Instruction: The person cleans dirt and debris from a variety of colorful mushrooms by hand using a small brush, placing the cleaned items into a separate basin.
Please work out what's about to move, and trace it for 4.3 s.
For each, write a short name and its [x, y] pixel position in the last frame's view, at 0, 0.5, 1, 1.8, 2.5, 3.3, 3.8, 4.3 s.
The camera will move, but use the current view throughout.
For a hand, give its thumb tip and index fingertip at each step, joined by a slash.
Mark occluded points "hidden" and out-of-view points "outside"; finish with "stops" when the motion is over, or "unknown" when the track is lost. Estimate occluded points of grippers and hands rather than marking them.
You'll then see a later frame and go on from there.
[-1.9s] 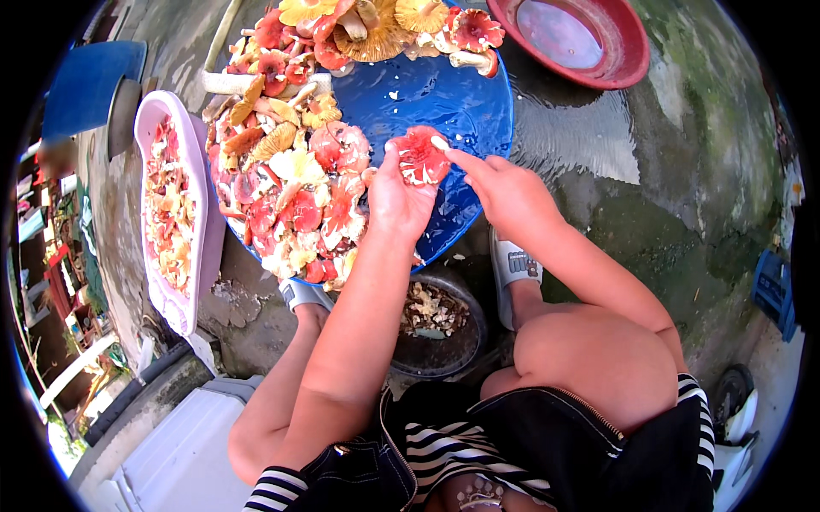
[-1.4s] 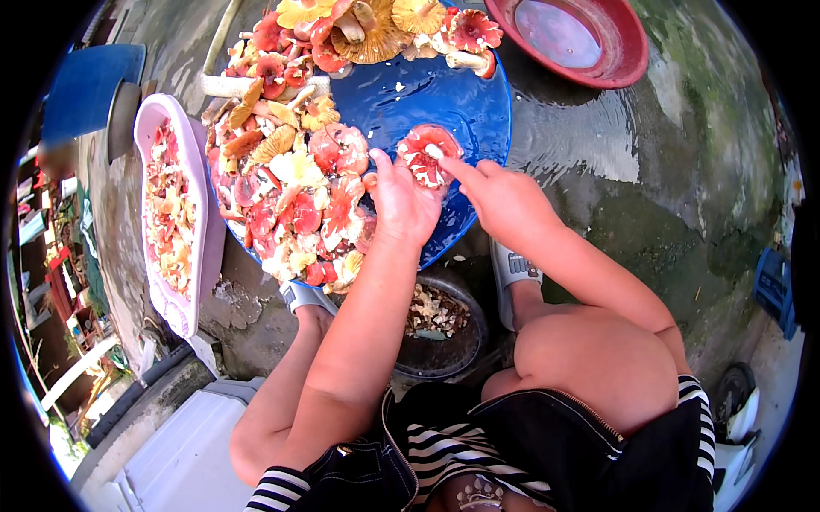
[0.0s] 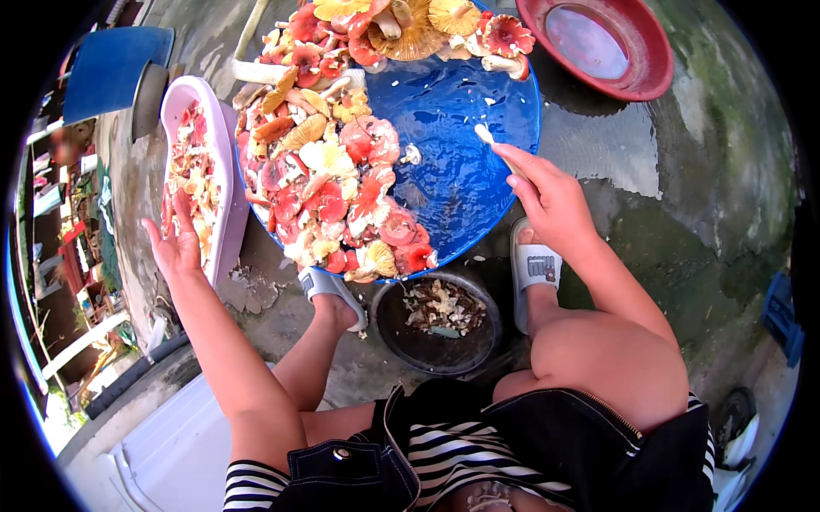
white toothbrush: [500, 150] [505, 155] [503, 161] [484, 170] [472, 173] [473, 179] [477, 167] [486, 165]
tiny pale button mushroom: [411, 155] [416, 144] [474, 159] [453, 164] [459, 168] [457, 171] [457, 174] [470, 177]
left hand: [153, 211]/[172, 194] [417, 160]/[410, 145] [470, 169]/[475, 161] [453, 168]/[457, 165] [459, 170]/[465, 170] [457, 171]/[463, 174] [459, 174]/[463, 174] [460, 184]/[466, 179]
right hand: [514, 181]/[501, 149] [507, 183]/[503, 153] [485, 171]/[484, 166] [496, 189]/[494, 166] [489, 196]/[480, 172] [492, 195]/[488, 175] [495, 188]/[495, 171] [469, 178]/[475, 179]

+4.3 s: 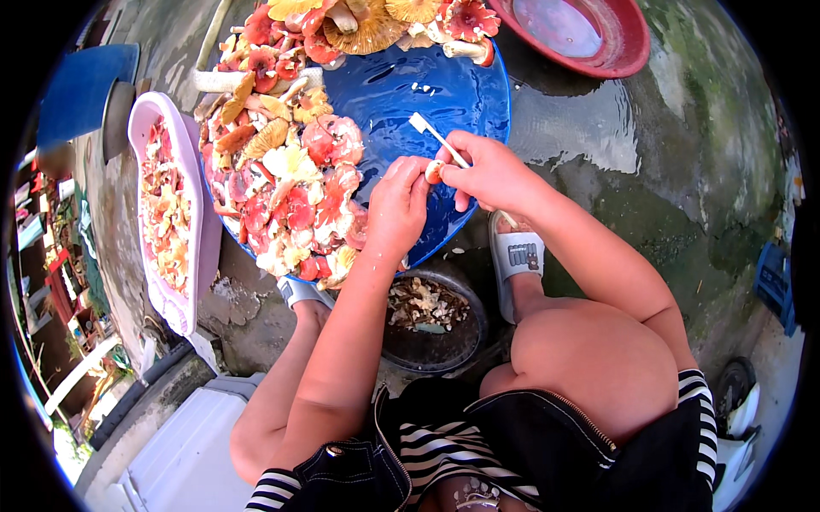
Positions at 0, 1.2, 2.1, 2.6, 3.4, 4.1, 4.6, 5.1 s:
white toothbrush: [454, 154] [455, 155] [456, 141] [486, 127] [488, 131] [448, 133] [427, 151] [424, 167]
tiny pale button mushroom: [433, 170] [431, 177] [150, 212] hidden hidden hidden hidden hidden
round red mushroom with thick white stem: [470, 51] [470, 51] [470, 51] [470, 51] [442, 130] [422, 147] stops
left hand: [428, 176]/[434, 170] [423, 180]/[432, 172] [153, 229]/[165, 201] [433, 161]/[429, 139] [455, 143]/[451, 126] [430, 156]/[427, 140] [428, 160]/[427, 144] [419, 162]/[419, 143]
right hand: [437, 169]/[444, 169] [444, 172]/[441, 169] [465, 159]/[463, 155] [481, 151]/[481, 149] [495, 156]/[484, 112] [477, 167]/[448, 132] [475, 185]/[430, 150] [458, 197]/[425, 162]

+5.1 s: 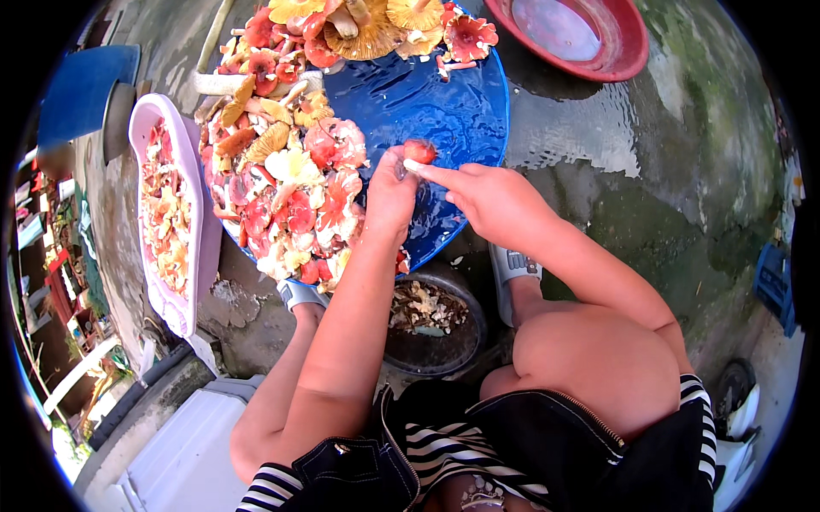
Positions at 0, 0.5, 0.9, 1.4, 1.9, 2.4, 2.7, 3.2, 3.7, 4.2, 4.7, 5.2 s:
white toothbrush: [424, 170] [428, 145] [433, 139] [446, 136] [443, 147] [453, 111] [419, 151] [439, 119] [428, 157] [497, 159] [436, 172] [482, 153]
round red mushroom with thick white stem: [419, 154] [410, 158] [409, 159] [407, 147] [413, 155] [390, 151] [392, 140] [385, 132] [405, 136] [391, 125] [416, 135] [385, 163]
left hand: [419, 165]/[419, 147] [425, 164]/[417, 142] [424, 164]/[414, 141] [410, 151]/[417, 145] [412, 161]/[427, 147] [391, 156]/[399, 144] [389, 147]/[403, 139] [383, 137]/[396, 127] [396, 138]/[417, 133] [380, 126]/[400, 126] [400, 134]/[434, 128] [393, 175]/[383, 150]
right hand: [458, 200]/[425, 166] [460, 181]/[431, 148] [471, 181]/[433, 144] [477, 173]/[455, 135] [432, 176]/[439, 167] [463, 146]/[466, 119] [446, 171]/[427, 145] [472, 152]/[457, 127] [453, 186]/[434, 164] [471, 155]/[469, 146] [451, 176]/[444, 163] [492, 169]/[495, 157]

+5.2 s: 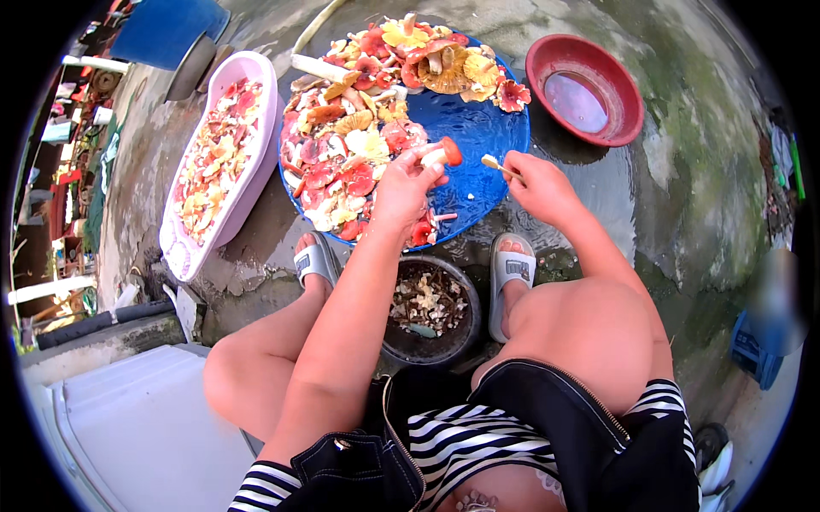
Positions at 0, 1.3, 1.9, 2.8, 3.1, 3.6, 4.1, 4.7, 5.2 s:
white toothbrush: [502, 168] [495, 204] [470, 214] [454, 205] [427, 225] [482, 266] [502, 206] [473, 183] [466, 181]
small red mushroom with thin pink stem: [441, 220] [441, 220] [441, 220] [441, 220] [441, 220] [441, 220] [441, 220] [459, 183] [456, 186]
black bowl of scraps: [425, 312] [425, 312] [425, 312] [425, 312] [425, 312] [436, 301] [480, 292] stops
left hand: [443, 166]/[439, 150] [247, 181]/[253, 174] [202, 391]/[201, 382] [361, 359]/[365, 356] [221, 390]/[223, 379] [242, 298]/[247, 265] [393, 217]/[402, 206] [466, 180]/[472, 181] [464, 187]/[465, 181]
right hand: [507, 179]/[510, 173] [489, 223]/[492, 223] [467, 227]/[468, 228] [463, 214]/[461, 204] [444, 237]/[447, 233] [482, 288]/[498, 281] [509, 230]/[517, 224] [471, 192]/[476, 188] [473, 185]/[481, 198]

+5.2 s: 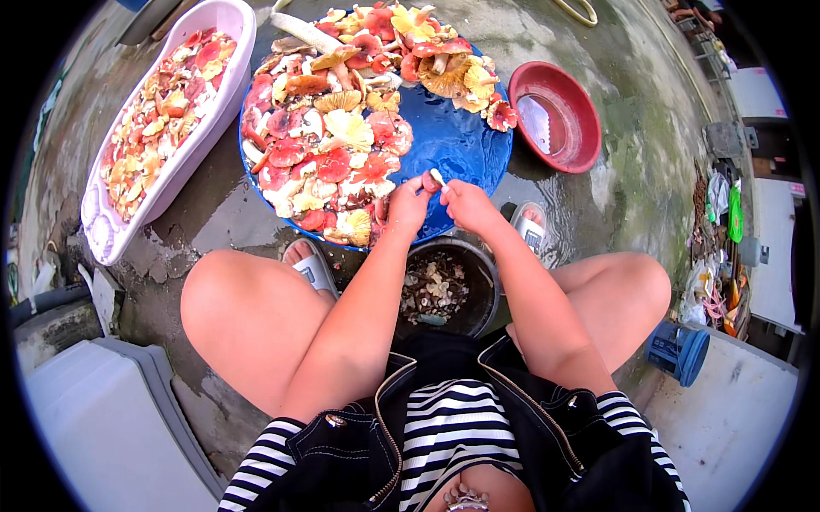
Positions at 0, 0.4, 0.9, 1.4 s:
white toothbrush: [441, 180] [432, 190] [452, 161] [457, 164]
left hand: [435, 186]/[436, 179] [430, 184]/[431, 179] [430, 179]/[429, 177] [367, 162]/[372, 171]
right hand: [448, 186]/[452, 200] [442, 182]/[444, 199] [455, 173]/[456, 181] [456, 176]/[454, 184]

